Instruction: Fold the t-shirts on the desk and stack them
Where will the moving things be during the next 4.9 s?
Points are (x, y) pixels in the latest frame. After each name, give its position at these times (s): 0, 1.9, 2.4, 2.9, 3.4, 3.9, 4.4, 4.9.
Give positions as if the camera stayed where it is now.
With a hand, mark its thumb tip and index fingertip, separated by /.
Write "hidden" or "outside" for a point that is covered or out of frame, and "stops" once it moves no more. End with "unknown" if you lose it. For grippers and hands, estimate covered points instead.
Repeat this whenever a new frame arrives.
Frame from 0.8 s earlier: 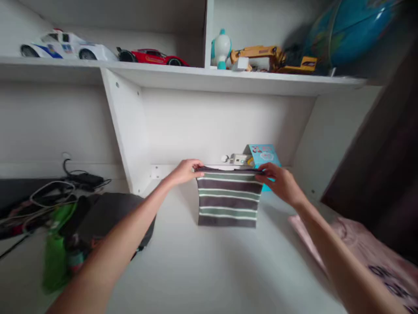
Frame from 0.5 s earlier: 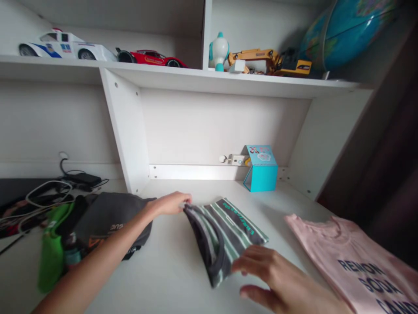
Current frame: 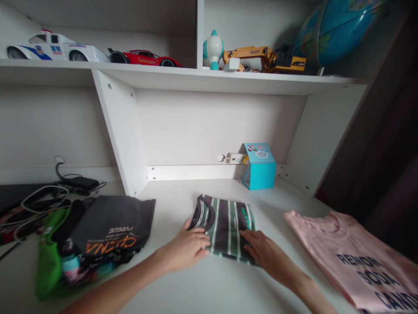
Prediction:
green and gray striped t-shirt: (224, 227) (361, 265) (341, 253) stops
dark gray t-shirt with orange CHINA print: (112, 225) (112, 225) (112, 225) (116, 230) (134, 235) (235, 232) (256, 260) (214, 176)
left hand: (208, 252)/(214, 250) (321, 260)/(312, 236) (193, 219)/(197, 215) (127, 203)/(128, 203) (172, 208)/(171, 213) (185, 246)/(178, 252) (171, 186)/(168, 194) (145, 165)/(156, 165)
right hand: (245, 248)/(236, 236) (365, 247)/(355, 236) unknown

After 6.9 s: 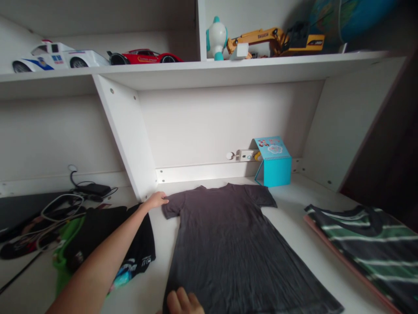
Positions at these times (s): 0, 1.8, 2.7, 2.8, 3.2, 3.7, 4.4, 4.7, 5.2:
dark gray t-shirt with orange CHINA print: (235, 249) (247, 247) (249, 253) (249, 254) (243, 257) (243, 258) (230, 254) (231, 255) (240, 258)
left hand: (169, 202)/(168, 201) (212, 208)/(210, 200) (213, 208)/(207, 193) (212, 207)/(206, 192) (203, 204)/(205, 195) (204, 204)/(205, 196) (206, 205)/(203, 196) (215, 201)/(208, 190) outside/(248, 295)

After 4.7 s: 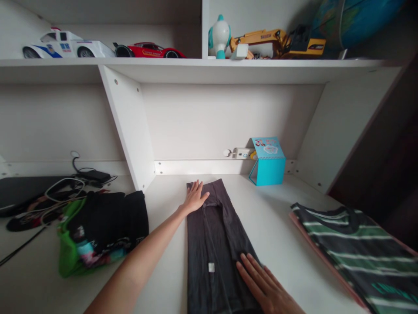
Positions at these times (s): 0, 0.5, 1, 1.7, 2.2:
dark gray t-shirt with orange CHINA print: (217, 242) (225, 244) (227, 250) (221, 231) (227, 190)
left hand: (207, 194)/(202, 184) outside/(225, 271) unknown

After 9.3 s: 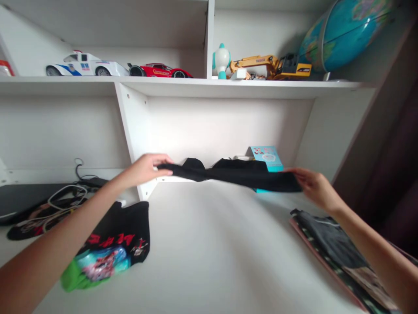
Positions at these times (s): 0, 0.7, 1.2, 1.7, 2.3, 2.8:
black t-shirt with white print: (227, 174) (219, 240) (217, 239) (216, 239) (215, 243) (216, 243)
left hand: (173, 174)/(175, 169) (203, 207)/(195, 197) (185, 198)/(183, 193) (171, 200)/(169, 202) (163, 198)/(164, 194) (199, 208)/(196, 197)
right hand: (289, 176)/(283, 176) (230, 217)/(234, 204) (233, 205)/(236, 196) stops

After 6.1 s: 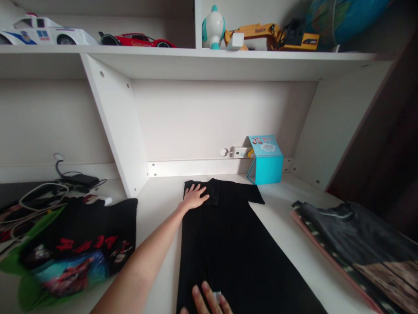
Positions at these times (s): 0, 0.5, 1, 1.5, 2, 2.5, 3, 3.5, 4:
black t-shirt with white print: (232, 249) (228, 246) (233, 243) (223, 252) (223, 252) (216, 249) (214, 246) stops

